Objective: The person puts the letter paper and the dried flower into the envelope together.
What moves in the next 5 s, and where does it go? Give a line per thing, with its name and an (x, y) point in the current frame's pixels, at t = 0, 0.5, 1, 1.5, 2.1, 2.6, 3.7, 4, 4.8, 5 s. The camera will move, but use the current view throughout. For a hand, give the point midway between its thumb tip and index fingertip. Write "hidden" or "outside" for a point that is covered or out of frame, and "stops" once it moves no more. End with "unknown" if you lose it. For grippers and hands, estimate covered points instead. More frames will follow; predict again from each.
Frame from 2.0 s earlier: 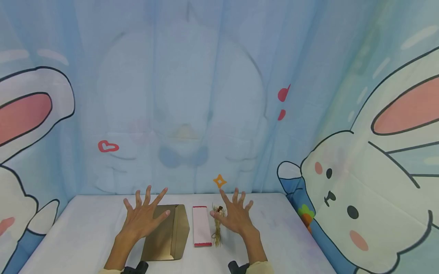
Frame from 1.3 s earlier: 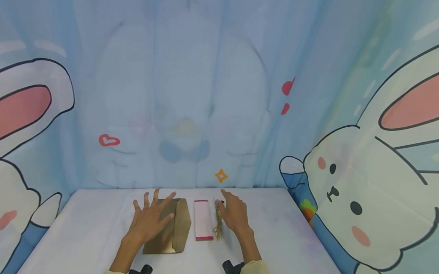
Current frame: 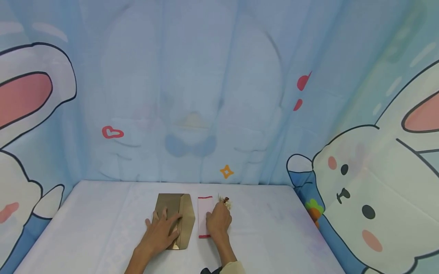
white letter paper with red edges: (205, 217) (206, 216) (207, 214) (201, 215) (195, 215) (191, 217) (184, 218) stops
right hand: (224, 209) (227, 206) (228, 205) (222, 207) (216, 206) (212, 208) (205, 208) (203, 208) stops

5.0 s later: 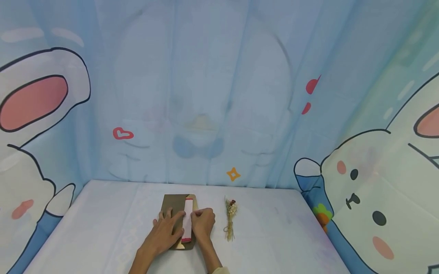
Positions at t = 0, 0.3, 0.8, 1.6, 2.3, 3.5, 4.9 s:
right hand: (206, 210) (204, 210) (202, 211) (199, 211) (198, 212) (241, 203) (244, 213)

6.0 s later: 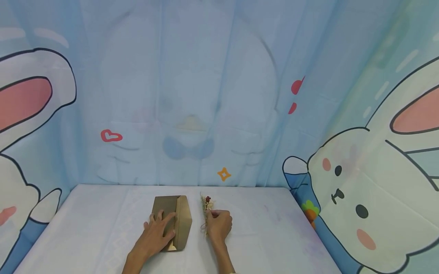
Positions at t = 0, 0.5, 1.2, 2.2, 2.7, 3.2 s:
small dried flower bouquet: (207, 214) (196, 215) (189, 217) (179, 220) stops
right hand: (221, 208) (211, 209) (203, 210) (193, 214) (195, 212) (189, 213)

